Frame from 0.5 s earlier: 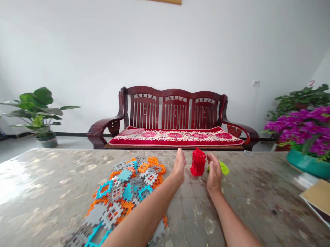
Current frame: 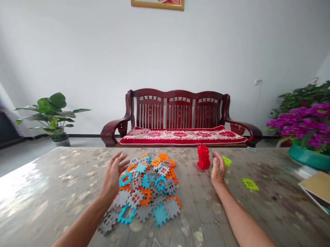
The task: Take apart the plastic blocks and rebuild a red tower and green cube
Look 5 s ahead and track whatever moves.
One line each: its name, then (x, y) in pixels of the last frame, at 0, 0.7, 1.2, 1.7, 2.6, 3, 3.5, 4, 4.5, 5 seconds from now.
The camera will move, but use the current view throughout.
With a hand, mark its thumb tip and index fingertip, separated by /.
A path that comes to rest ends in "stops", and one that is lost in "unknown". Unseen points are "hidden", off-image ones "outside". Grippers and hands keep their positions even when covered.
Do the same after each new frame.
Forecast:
lime green plastic tile: (250, 184) (254, 185) (248, 182) (237, 183) (222, 160) (223, 160) (222, 158) stops
left hand: (120, 157)/(122, 152) (113, 171)/(111, 165) (113, 172)/(113, 167) (113, 172)/(113, 167) (114, 172)/(114, 167) (114, 172)/(114, 167) (114, 172)/(115, 167) (114, 174)/(117, 168) (127, 178)/(131, 172) (128, 179)/(131, 174)
right hand: (215, 158)/(214, 153) (248, 182)/(252, 179) (250, 185)/(247, 183) (236, 185)/(237, 177) (221, 160)/(226, 151) (223, 164)/(228, 153) (219, 161)/(225, 153) (212, 164)/(210, 163) (178, 175)/(177, 171) (179, 172)/(178, 170)

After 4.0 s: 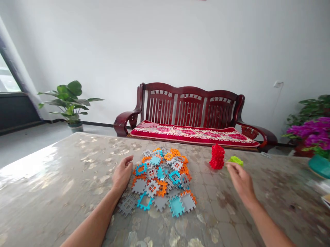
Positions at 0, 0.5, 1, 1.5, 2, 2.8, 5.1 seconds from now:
orange plastic tile: hidden hidden hidden (181, 169) (180, 168) (198, 170) hidden
left hand: (130, 163)/(132, 158) (142, 168)/(144, 163) (143, 170)/(145, 165) (138, 166)/(141, 165) (138, 164)/(140, 163) (138, 164)/(140, 163) (142, 165)/(146, 163)
right hand: (228, 165)/(225, 164) (191, 172)/(189, 168) (192, 169)/(190, 167) (186, 167)/(185, 163) (184, 169)/(183, 165) (202, 173)/(199, 166) (187, 169)/(186, 167)

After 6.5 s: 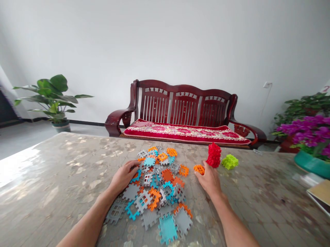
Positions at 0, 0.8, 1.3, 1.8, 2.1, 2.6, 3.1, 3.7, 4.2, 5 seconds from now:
orange plastic tile: (184, 170) (184, 169) (188, 167) (187, 172) (187, 175) (188, 173) (188, 171) (200, 166) (198, 165) hidden
right hand: (197, 171)/(202, 162) (186, 172)/(186, 161) (190, 170)/(186, 162) (192, 171)/(184, 171) (190, 172)/(182, 172) (196, 178)/(185, 170) (189, 174)/(188, 163) (199, 169)/(205, 157) (198, 168)/(203, 158) unknown

